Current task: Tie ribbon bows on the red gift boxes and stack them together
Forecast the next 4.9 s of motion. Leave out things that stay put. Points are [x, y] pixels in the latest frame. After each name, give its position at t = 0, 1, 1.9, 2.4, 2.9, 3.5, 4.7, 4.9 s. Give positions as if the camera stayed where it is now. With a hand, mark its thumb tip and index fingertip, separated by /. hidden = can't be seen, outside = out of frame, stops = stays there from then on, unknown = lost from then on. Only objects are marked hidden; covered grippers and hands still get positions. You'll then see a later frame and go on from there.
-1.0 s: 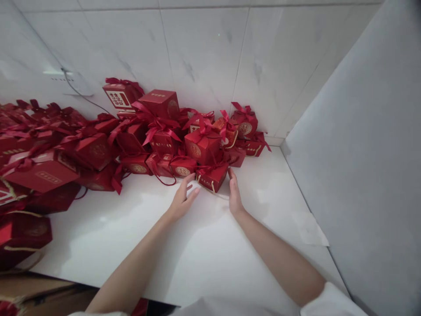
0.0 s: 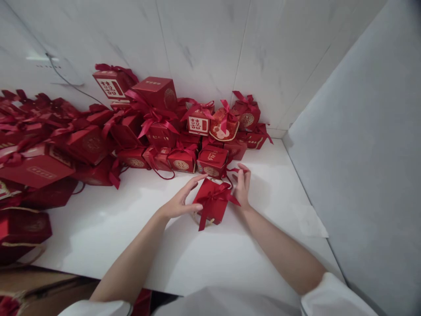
red gift box with ribbon bow and gold rope handles: [212, 201] [197, 204] [197, 209] [196, 210] [199, 212] [202, 215] [203, 211] [203, 211]
left hand: [201, 206]/[207, 178] [194, 182]/[186, 192] [202, 207]/[204, 191] [201, 208]/[203, 193] [205, 210]/[207, 194] [196, 197]/[196, 195] [204, 210]/[202, 208] [204, 210]/[202, 208]
right hand: [241, 170]/[239, 164] [211, 222]/[202, 221] [226, 204]/[228, 208] [218, 210]/[217, 209] [222, 229]/[219, 240] [231, 205]/[227, 210] [198, 236]/[200, 244] [198, 238]/[201, 246]

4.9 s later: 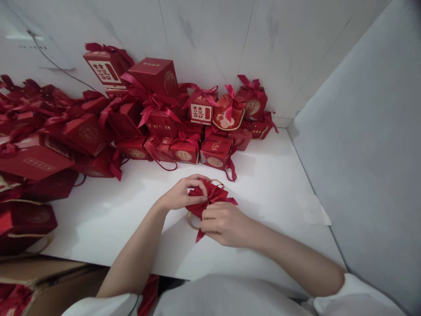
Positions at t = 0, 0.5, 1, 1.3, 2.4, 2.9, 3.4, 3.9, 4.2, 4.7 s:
red gift box with ribbon bow and gold rope handles: [207, 201] [206, 202] [208, 203] [208, 204] [206, 203] [207, 202] [204, 200] [212, 199] [213, 195] [214, 194]
left hand: [208, 200]/[207, 198] [204, 197]/[206, 199] [211, 203]/[210, 201] [210, 204]/[210, 202] [205, 199]/[205, 196] [194, 196]/[185, 198] [195, 182]/[187, 191] [201, 181]/[195, 190] [199, 182]/[193, 190] [215, 188]/[214, 186]
right hand: [203, 227]/[207, 234] [212, 226]/[211, 222] [218, 187]/[223, 194] [223, 185]/[227, 194] [217, 189]/[224, 195] [227, 179]/[230, 186] [221, 185]/[228, 196] [226, 184]/[235, 196] [229, 186]/[237, 196] [206, 225]/[222, 229]

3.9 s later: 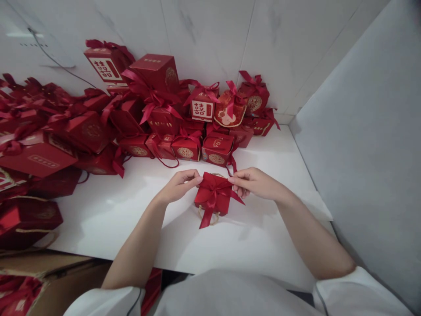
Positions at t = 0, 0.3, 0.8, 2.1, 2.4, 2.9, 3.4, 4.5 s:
left hand: [202, 177]/[197, 186] [200, 178]/[195, 186] [217, 184]/[215, 182] [216, 185]/[214, 186] [217, 190]/[214, 186] [216, 185]/[215, 186] [217, 186]/[214, 187] [217, 189]/[214, 189]
right hand: [227, 180]/[236, 192] [230, 182]/[239, 192] [208, 220]/[224, 224] [203, 251]/[205, 254] [224, 189]/[216, 179] [230, 188]/[229, 190] [225, 197]/[227, 178] [234, 174]/[231, 175]

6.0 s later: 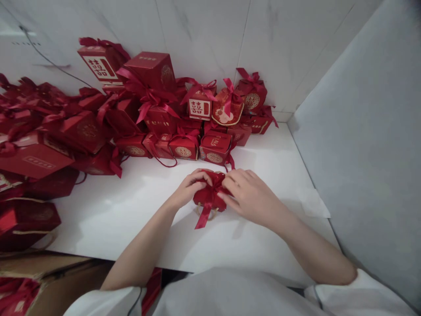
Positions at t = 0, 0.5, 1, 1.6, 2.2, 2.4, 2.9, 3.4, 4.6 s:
red gift box with ribbon bow and gold rope handles: [210, 192] [211, 190] [212, 194] [208, 193] [211, 194] [213, 195] [211, 194] [207, 188] [203, 187]
left hand: [207, 183]/[210, 186] [214, 189]/[210, 187] [191, 173]/[192, 176] [199, 178]/[191, 184] [203, 186]/[187, 191] [205, 188]/[189, 194] [203, 183]/[190, 191] [197, 177]/[187, 187] [207, 178]/[203, 180]
right hand: [220, 196]/[224, 191] [209, 208]/[211, 214] [223, 174]/[220, 171] [221, 181]/[226, 193] [224, 173]/[238, 189] [220, 176]/[238, 195] [219, 181]/[232, 195] [221, 179]/[231, 189] [214, 169]/[221, 176]

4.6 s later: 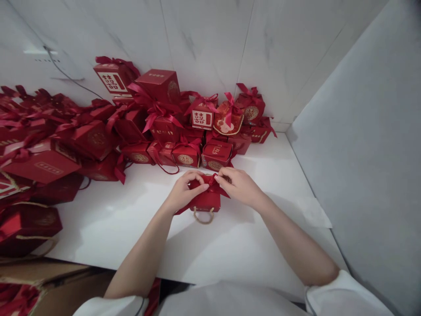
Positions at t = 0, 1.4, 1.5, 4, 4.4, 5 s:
red gift box with ribbon bow and gold rope handles: [205, 194] [205, 198] [205, 198] [214, 186] [222, 183] [215, 181]
left hand: [209, 186]/[205, 188] [201, 190]/[207, 178] [199, 195]/[208, 180] [209, 197]/[204, 167] [211, 194]/[211, 174] [200, 182]/[210, 170]
right hand: [216, 176]/[223, 184] [202, 214]/[200, 204] [195, 214]/[195, 208] [251, 200]/[250, 187] [243, 186]/[228, 169] [229, 187]/[223, 173]

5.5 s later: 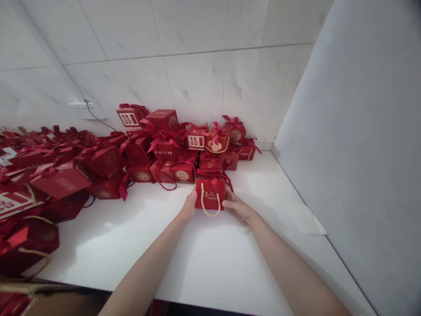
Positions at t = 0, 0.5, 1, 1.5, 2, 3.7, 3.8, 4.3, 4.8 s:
left hand: [194, 190]/[205, 183] [195, 189]/[206, 183] [196, 188]/[207, 185] [195, 188]/[206, 184] [211, 208]/[202, 181] [199, 189]/[203, 183] [202, 195]/[204, 184] [192, 188]/[217, 196] [197, 187]/[223, 197]
right hand: [221, 204]/[215, 184] [222, 202]/[216, 183] [222, 201]/[216, 182] [222, 200]/[216, 182] [220, 199]/[228, 179] [227, 191]/[218, 185] [224, 193]/[223, 181] [225, 192]/[215, 193] [222, 189]/[219, 199]

